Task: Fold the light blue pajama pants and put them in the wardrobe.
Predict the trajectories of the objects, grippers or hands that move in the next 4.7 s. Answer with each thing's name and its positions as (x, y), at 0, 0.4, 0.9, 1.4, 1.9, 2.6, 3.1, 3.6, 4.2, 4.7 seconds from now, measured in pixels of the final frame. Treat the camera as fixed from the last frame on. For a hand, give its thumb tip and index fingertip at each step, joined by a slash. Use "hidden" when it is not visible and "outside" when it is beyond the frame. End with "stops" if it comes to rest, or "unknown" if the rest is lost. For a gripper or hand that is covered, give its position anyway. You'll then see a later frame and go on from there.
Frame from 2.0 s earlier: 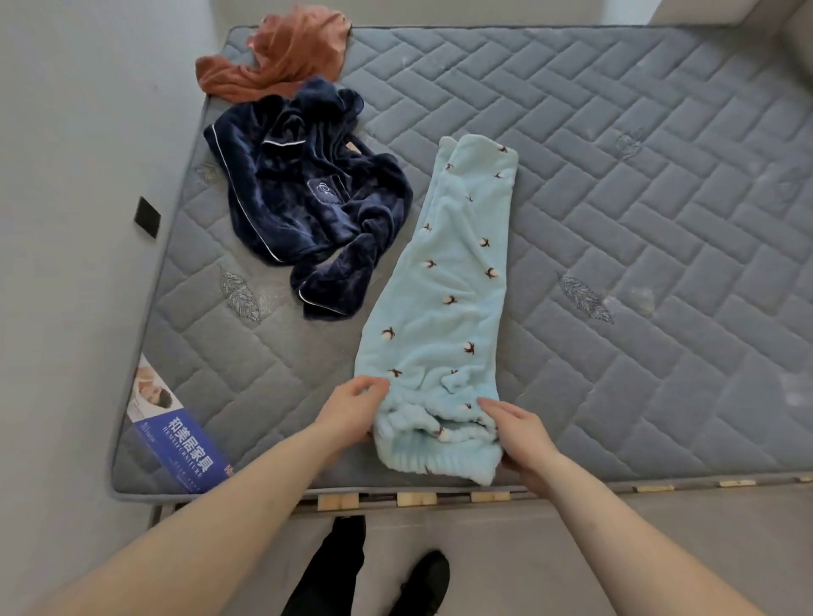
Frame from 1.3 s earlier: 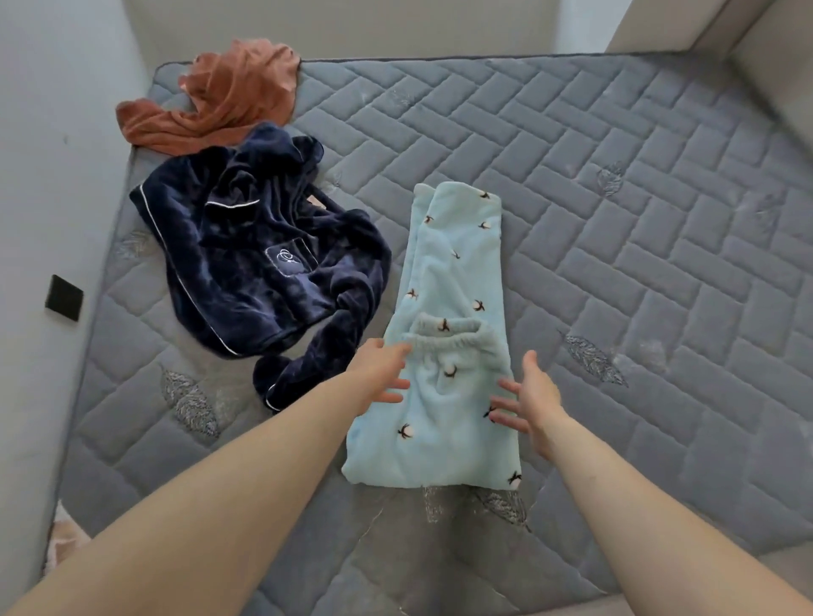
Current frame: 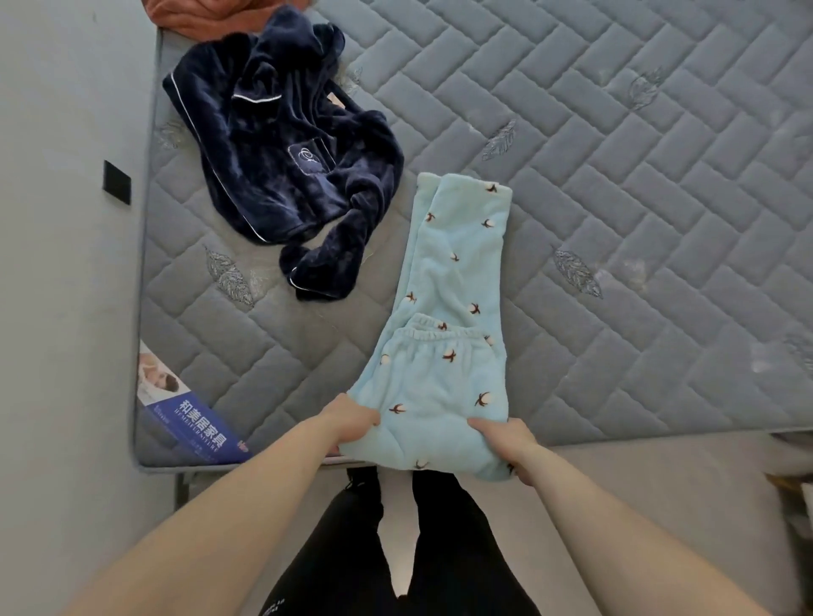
light blue pajama pants: (445, 343) (447, 363) (461, 265) (457, 263) (469, 277) (476, 289) (489, 306) (661, 351) outside hidden
left hand: (377, 418)/(358, 408) (381, 387)/(380, 369) (413, 184)/(402, 195) (437, 288)/(410, 291) (470, 339)/(465, 340) (466, 258)/(451, 257) (477, 283)/(469, 293) (646, 294)/(633, 300) unknown
right hand: (468, 419)/(485, 425) (502, 413)/(512, 416) (542, 220)/(536, 226) (489, 314)/(521, 338) (506, 315)/(519, 317) (509, 331)/(516, 326) (528, 334)/(542, 328) (756, 434)/(781, 410) unknown

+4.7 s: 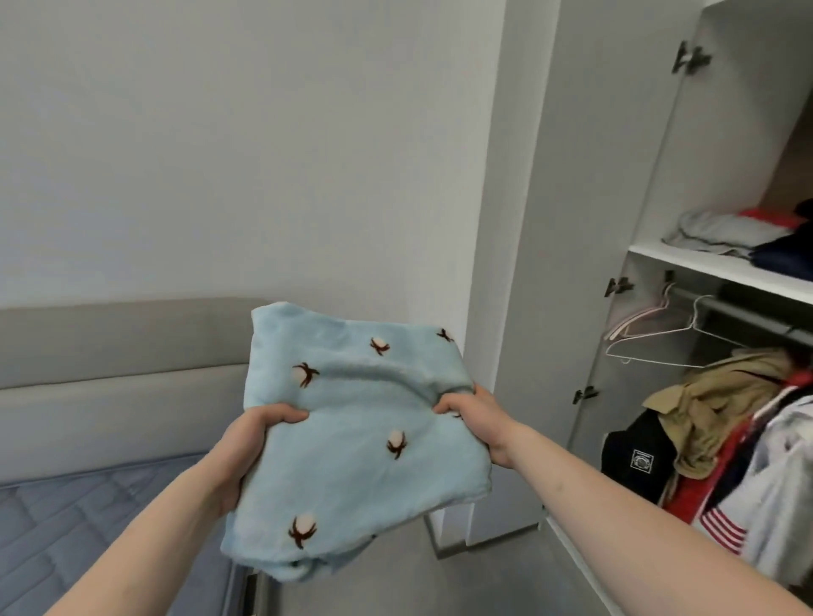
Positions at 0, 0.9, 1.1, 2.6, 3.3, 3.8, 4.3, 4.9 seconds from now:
light blue pajama pants: (356, 434) (559, 258) (618, 236) outside outside outside outside hidden
left hand: (306, 422)/(316, 415) (531, 254)/(539, 264) (587, 236)/(592, 245) outside (804, 274)/(810, 268) (797, 272)/outside (743, 279)/(753, 275) (469, 311)/(476, 299)
right hand: (437, 412)/(431, 393) (643, 286)/(647, 279) (703, 258)/(706, 257) outside outside outside outside (514, 303)/(515, 281)

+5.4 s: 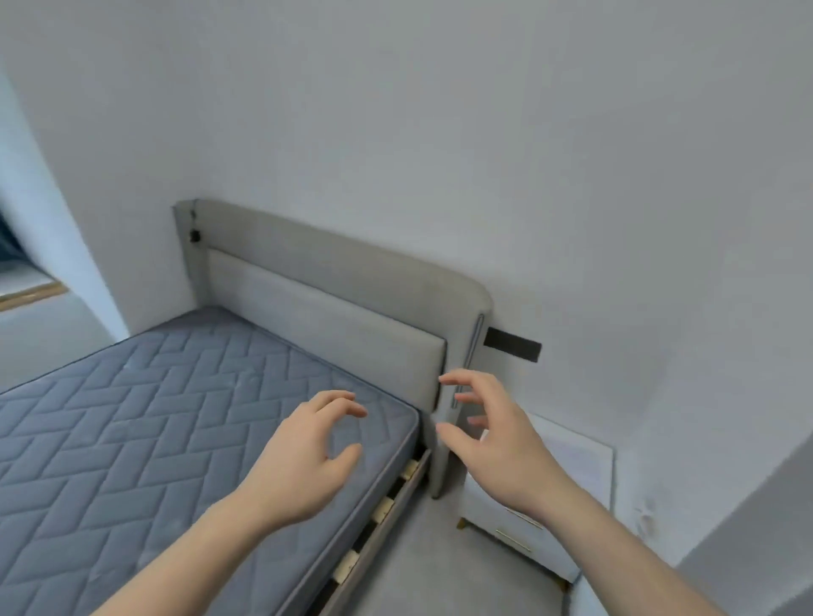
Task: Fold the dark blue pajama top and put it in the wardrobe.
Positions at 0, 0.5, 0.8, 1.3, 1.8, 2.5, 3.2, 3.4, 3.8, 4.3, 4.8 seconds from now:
left hand: (358, 443)/(369, 416) outside unknown
right hand: (443, 423)/(441, 383) outside outside unknown

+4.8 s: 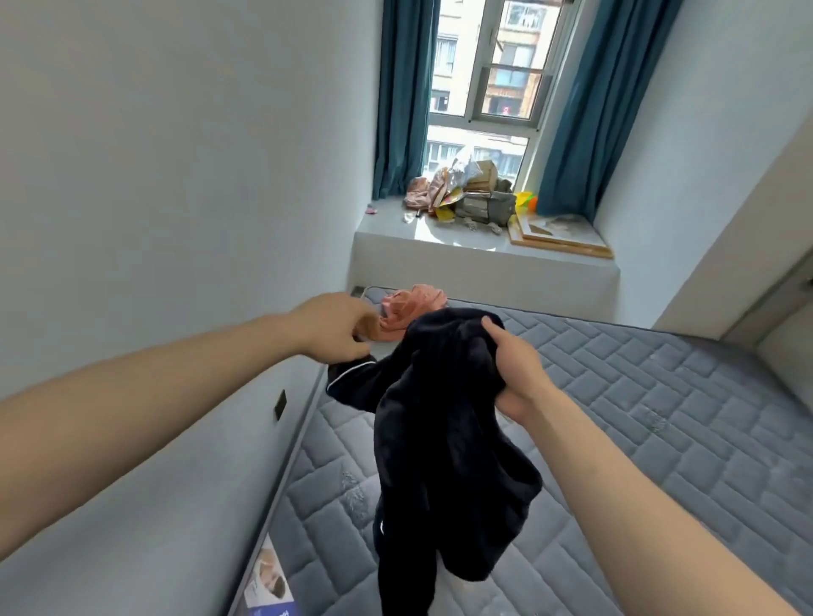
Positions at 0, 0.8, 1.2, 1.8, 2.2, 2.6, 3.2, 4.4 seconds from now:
dark blue pajama top: (445, 438) (427, 452) (433, 483) (456, 550) outside outside (457, 529) (437, 541)
left hand: (362, 350)/(373, 335) (363, 393)/(379, 369) (410, 334)/(411, 347) (338, 476)/(333, 476) outside (374, 602)/(348, 611) (373, 393)/(364, 380) outside
right hand: (478, 322)/(462, 330) (563, 335)/(563, 326) (517, 441)/(532, 435) (601, 461)/(585, 468) (720, 529)/(725, 556) (809, 561)/outside (562, 401)/(580, 397) outside

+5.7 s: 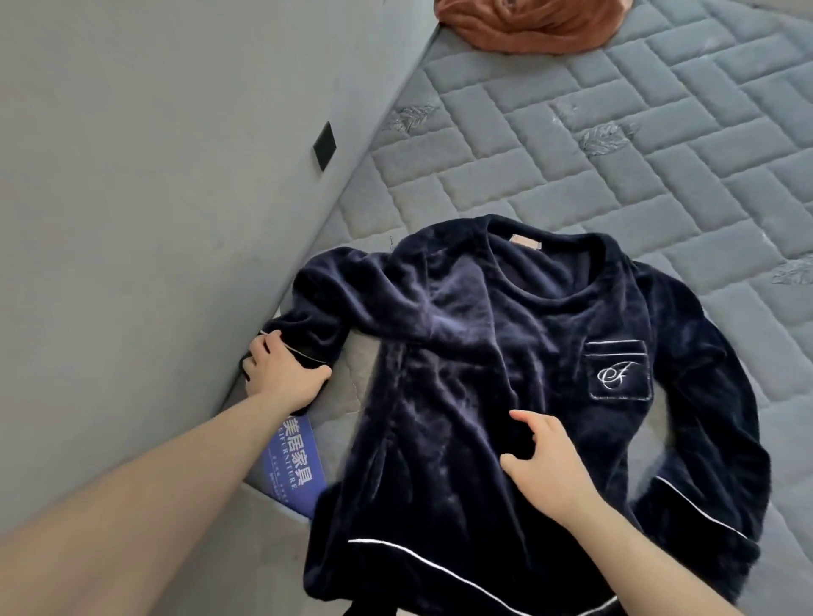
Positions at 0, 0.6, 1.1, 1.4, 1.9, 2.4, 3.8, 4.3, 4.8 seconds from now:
dark blue pajama top: (495, 406) (509, 409) (525, 423) (513, 425) (496, 422) (490, 423) (493, 424) (493, 424) (507, 378)
left hand: (329, 370)/(276, 336) (405, 299)/(410, 281) (473, 493)/(415, 477) (450, 473)/(457, 404) (437, 486)/(427, 428) (404, 535)/(423, 457) (420, 468)/(425, 410) (476, 315)/(462, 272) (494, 283)/(490, 249)
right hand: (505, 458)/(511, 412) (573, 474)/(575, 438) (684, 498)/(775, 494) (707, 491)/(724, 459) (525, 567)/(516, 491) (547, 553)/(576, 486) (541, 556)/(577, 484) (608, 368)/(650, 334) (601, 294)/(645, 283)

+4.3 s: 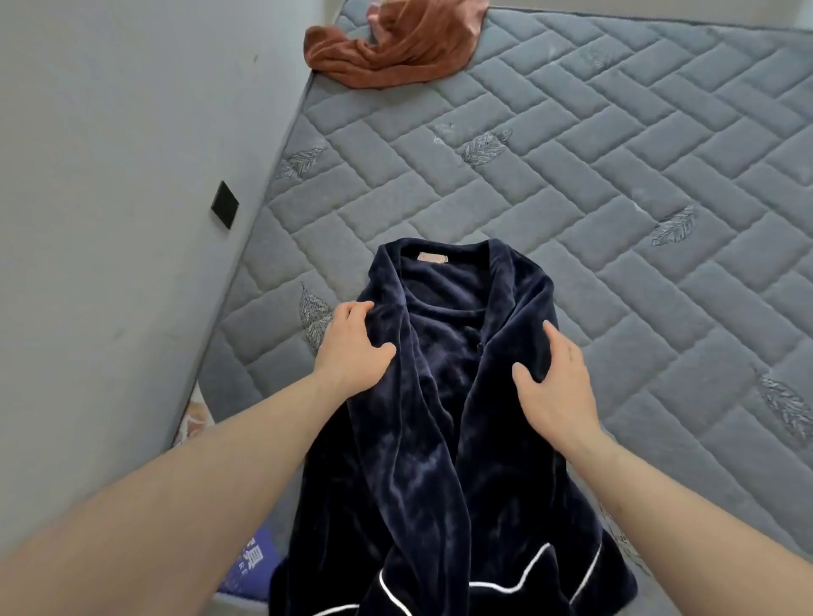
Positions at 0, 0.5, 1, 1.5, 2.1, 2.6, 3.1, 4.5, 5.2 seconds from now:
dark blue pajama top: (447, 438) (449, 391) (423, 395) (427, 416) (427, 468) (436, 489) (413, 399) (433, 393) (430, 394)
left hand: (389, 342)/(370, 302) (406, 304)/(398, 273) (403, 333)/(419, 285) (398, 437)/(399, 383) (341, 610)/(324, 588) (327, 540)/(274, 513) (342, 354)/(330, 343) (428, 406)/(425, 386) (405, 276)/(406, 266)
right hand: (519, 364)/(548, 322) (505, 292)/(544, 272) (417, 349)/(425, 307) (449, 439)/(457, 385) (534, 578)/(556, 565) (563, 542)/(582, 534) (491, 392)/(503, 363) (485, 391)/(494, 405) (449, 294)/(444, 287)

